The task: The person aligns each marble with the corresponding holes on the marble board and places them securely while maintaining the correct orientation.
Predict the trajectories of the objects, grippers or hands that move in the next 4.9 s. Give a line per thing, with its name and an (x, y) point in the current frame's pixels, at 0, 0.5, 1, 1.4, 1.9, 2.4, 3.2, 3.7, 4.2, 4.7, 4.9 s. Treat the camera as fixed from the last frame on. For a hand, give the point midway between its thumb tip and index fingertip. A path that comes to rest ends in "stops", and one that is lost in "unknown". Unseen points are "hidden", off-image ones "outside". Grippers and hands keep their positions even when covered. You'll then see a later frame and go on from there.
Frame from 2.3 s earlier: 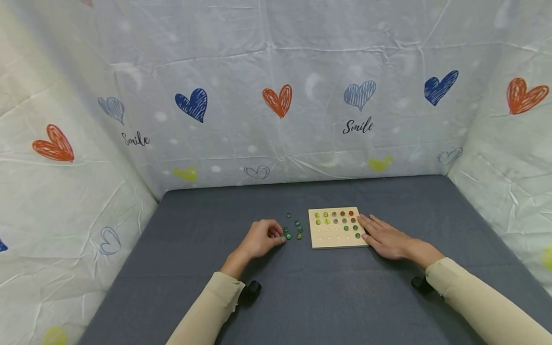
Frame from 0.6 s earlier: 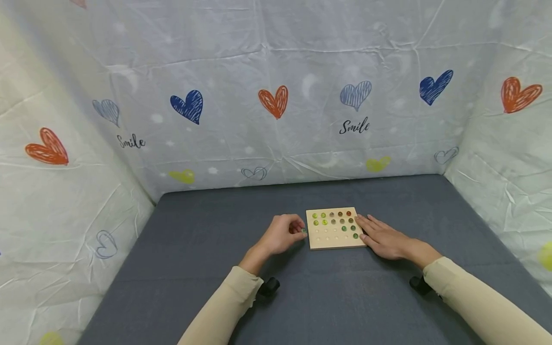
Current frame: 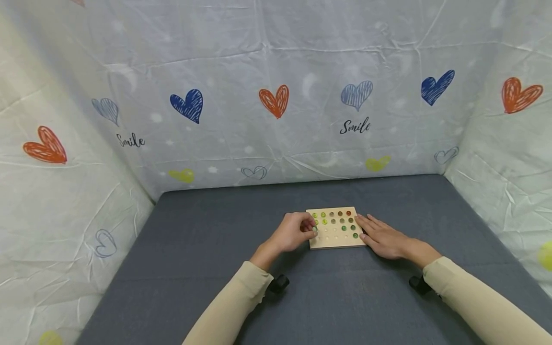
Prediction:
green glass marble: (315, 230) (325, 231) (336, 234) (343, 235) stops
left hand: (299, 229) (309, 230) (319, 232) (327, 233) (329, 234) (328, 233) (295, 230) (273, 229) (264, 227) stops

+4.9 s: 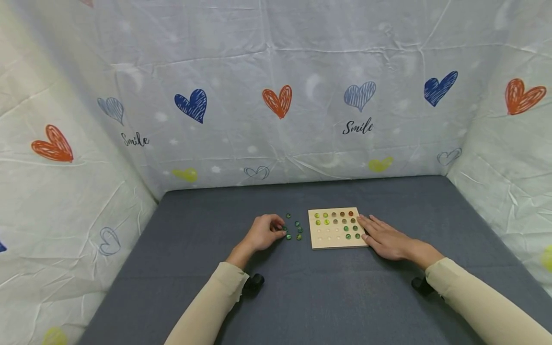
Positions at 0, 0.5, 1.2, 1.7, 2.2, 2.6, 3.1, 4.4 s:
dark green glass marble: (285, 228) (285, 229) (285, 228) (284, 229) (282, 228) (284, 225) (296, 224) (317, 225)
left hand: (269, 227) (270, 228) (270, 229) (269, 229) (266, 227) (269, 225) (280, 223) (302, 224)

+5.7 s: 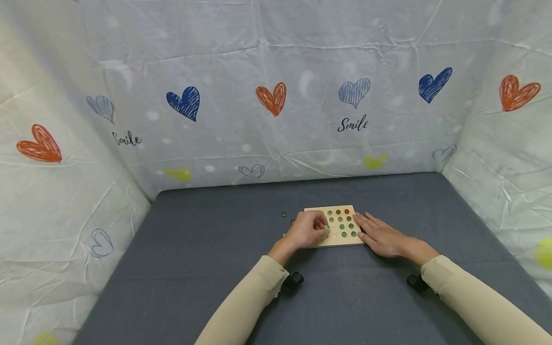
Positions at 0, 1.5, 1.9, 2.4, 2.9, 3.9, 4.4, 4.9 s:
left hand: (311, 227) (316, 224) (314, 224) (303, 223) (273, 222) (268, 234) stops

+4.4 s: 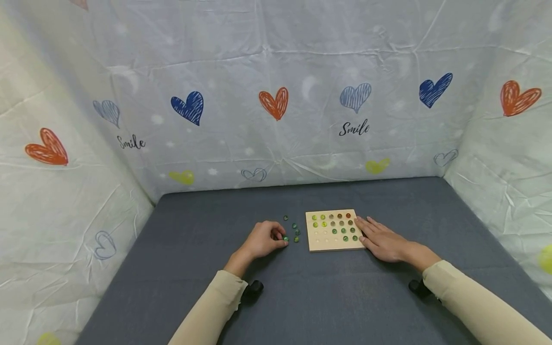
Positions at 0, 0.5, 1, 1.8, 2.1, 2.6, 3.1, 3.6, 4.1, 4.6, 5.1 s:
light green glass marble: (285, 239) (286, 238) (286, 239) (284, 238) (285, 239) (288, 238) (292, 238) (299, 239) (306, 238) (313, 239) (322, 239)
left hand: (271, 237) (271, 237) (271, 238) (269, 238) (270, 238) (273, 238) (276, 237) (284, 237) (291, 238) (298, 239) (306, 239)

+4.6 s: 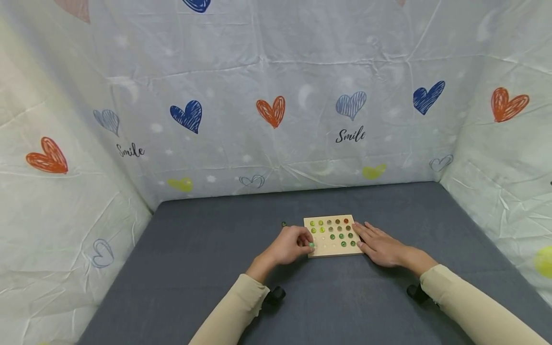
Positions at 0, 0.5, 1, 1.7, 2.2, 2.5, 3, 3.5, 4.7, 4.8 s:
light green glass marble: (311, 244) (320, 244) (327, 245) (334, 245) stops
left hand: (296, 244) (304, 244) (310, 245) (317, 243) (318, 243) (318, 242) (313, 239) (286, 234) (275, 230) (276, 229)

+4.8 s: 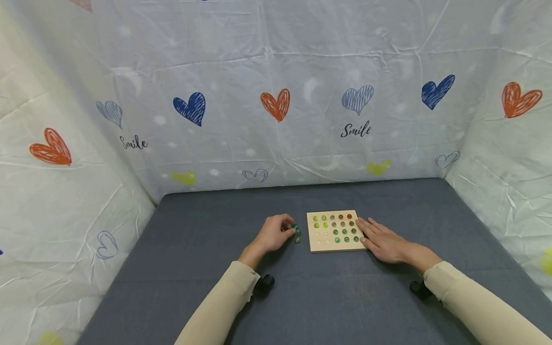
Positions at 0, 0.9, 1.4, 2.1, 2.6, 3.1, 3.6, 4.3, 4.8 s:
green glass marble: (295, 226) (295, 227) (293, 227) (292, 228) (298, 229) (307, 229) (314, 230) (320, 233) (325, 233)
left hand: (279, 224) (280, 226) (278, 227) (276, 226) (283, 227) (293, 227) (299, 228) (305, 231) (308, 231)

